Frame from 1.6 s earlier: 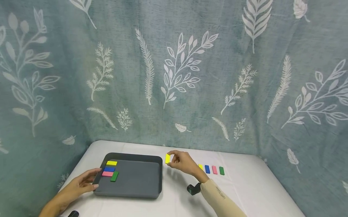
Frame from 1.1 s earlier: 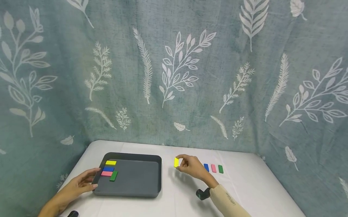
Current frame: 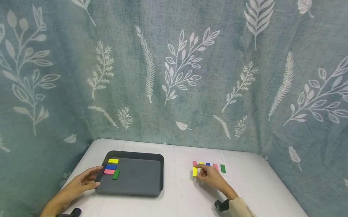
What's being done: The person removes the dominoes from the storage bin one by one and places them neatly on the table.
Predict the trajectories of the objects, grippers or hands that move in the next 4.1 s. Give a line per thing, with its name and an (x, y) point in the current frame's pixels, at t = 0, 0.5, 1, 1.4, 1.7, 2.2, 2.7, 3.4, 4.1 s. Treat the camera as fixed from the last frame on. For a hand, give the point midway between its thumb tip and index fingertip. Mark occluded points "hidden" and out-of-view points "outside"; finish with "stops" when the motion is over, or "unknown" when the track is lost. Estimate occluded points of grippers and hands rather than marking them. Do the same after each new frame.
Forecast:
right hand: (198, 170) (199, 173) (199, 174) (198, 173) (196, 167) (185, 162) (172, 158) (155, 156) (141, 158)

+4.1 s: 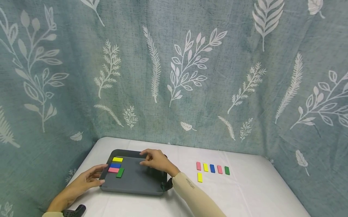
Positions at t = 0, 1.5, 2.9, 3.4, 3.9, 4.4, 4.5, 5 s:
green domino: (120, 172) (120, 172) (127, 163) (128, 163) (139, 159) (151, 158) (152, 159) (163, 160)
right hand: (145, 157) (130, 166) (133, 161) (135, 161) (144, 158) (155, 157) (157, 157) (167, 159)

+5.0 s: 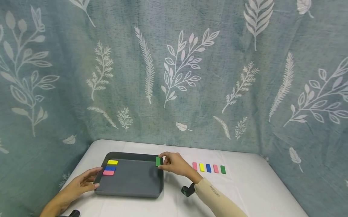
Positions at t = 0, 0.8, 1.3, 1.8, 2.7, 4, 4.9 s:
green domino: (158, 162) (174, 166) (185, 171) (196, 174) (204, 178) stops
right hand: (162, 160) (179, 165) (189, 169) (199, 172) (207, 175) (204, 172) (180, 160)

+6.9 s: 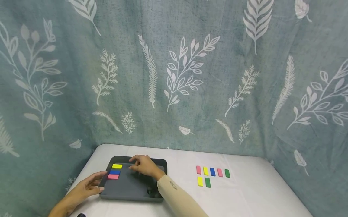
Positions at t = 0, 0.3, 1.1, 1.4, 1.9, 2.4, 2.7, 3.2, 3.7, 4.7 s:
yellow domino: (117, 166) (117, 166) (117, 166) (116, 166) (117, 166) (117, 168) (116, 170) (116, 169) (118, 167) (130, 163)
right hand: (135, 162) (133, 163) (127, 165) (125, 165) (127, 165) (127, 168) (125, 170) (124, 166) (124, 165) (136, 161)

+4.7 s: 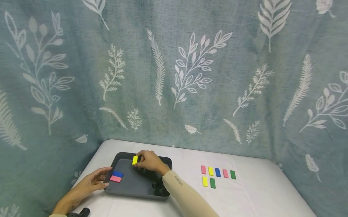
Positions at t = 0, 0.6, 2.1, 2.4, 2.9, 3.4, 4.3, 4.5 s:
yellow domino: (135, 160) (150, 160) (186, 166) (194, 169) (204, 173) (212, 177) (220, 182) (220, 184)
right hand: (141, 158) (155, 158) (189, 165) (197, 167) (206, 171) (214, 175) (222, 180) (222, 182)

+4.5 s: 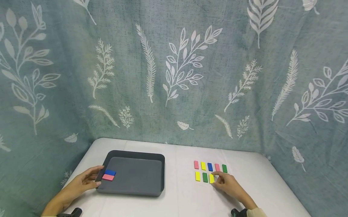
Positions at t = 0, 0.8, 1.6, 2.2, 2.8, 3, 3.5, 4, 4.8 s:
right hand: (214, 176) (215, 174) (190, 160) (172, 156) (150, 156) (142, 159) (128, 166) (125, 165) (120, 170)

